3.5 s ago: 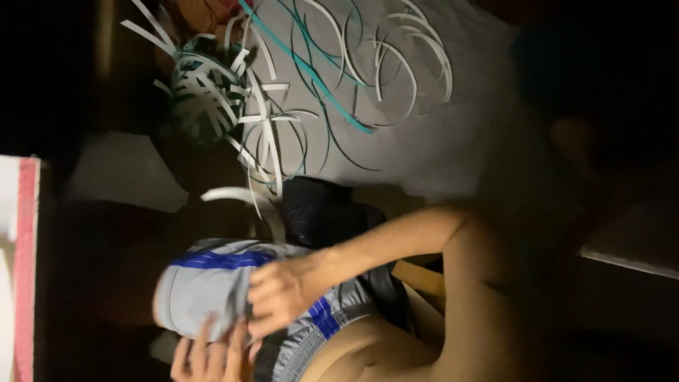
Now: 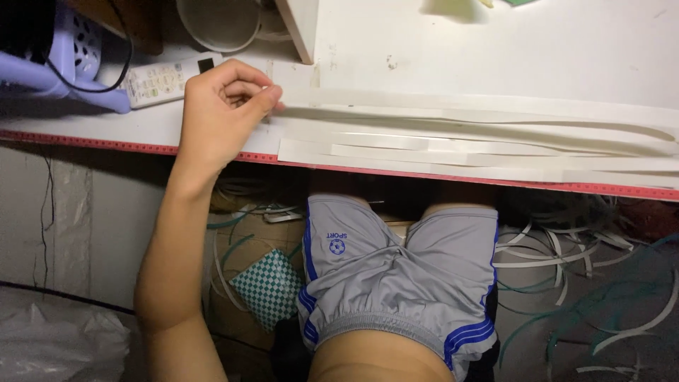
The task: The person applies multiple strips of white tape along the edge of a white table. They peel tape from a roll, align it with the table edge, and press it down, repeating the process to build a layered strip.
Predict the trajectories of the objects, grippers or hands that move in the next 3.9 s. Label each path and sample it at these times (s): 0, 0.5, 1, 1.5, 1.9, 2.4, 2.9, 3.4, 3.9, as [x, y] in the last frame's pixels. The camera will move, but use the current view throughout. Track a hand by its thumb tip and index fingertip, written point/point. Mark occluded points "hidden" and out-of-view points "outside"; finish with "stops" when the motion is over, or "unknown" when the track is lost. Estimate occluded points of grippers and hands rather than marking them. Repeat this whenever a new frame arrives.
long white strip: [483, 104] [480, 106] [470, 98] [464, 103] [470, 102] [480, 99] stops
left hand: [279, 89]/[273, 90] [288, 94]/[282, 96] [283, 92]/[276, 95] [280, 96]/[275, 99] [286, 96]/[275, 99] [308, 93]/[272, 98] [312, 95]/[272, 97] [311, 92]/[274, 96] [319, 97]/[278, 97]

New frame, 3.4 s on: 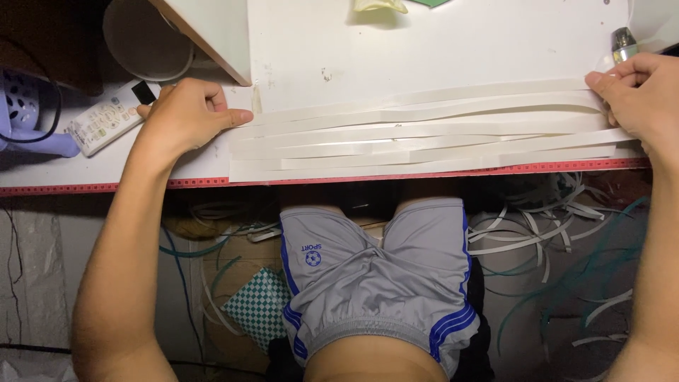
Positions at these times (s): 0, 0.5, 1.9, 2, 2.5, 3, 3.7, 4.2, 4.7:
left hand: [253, 116]/[215, 125] [262, 119]/[221, 125] [262, 121]/[220, 125] [262, 120]/[221, 124] [264, 118]/[222, 109] [265, 119]/[222, 107] [265, 119]/[220, 107] [266, 119]/[219, 112] [264, 121]/[224, 97]

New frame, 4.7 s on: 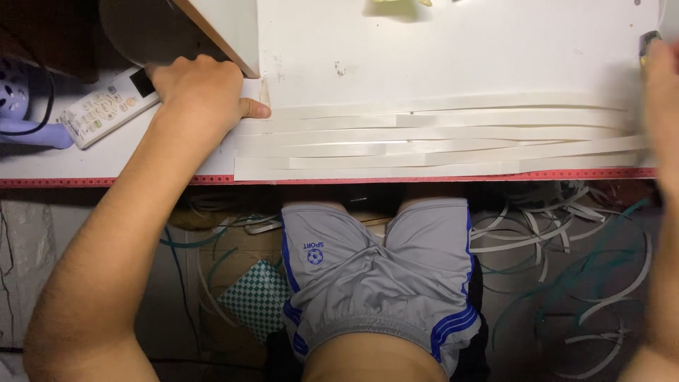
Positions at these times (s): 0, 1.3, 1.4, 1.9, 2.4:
left hand: [273, 112]/[230, 85] [276, 142]/[267, 107] [287, 149]/[270, 110] [307, 165]/[277, 114] [312, 175]/[280, 122]

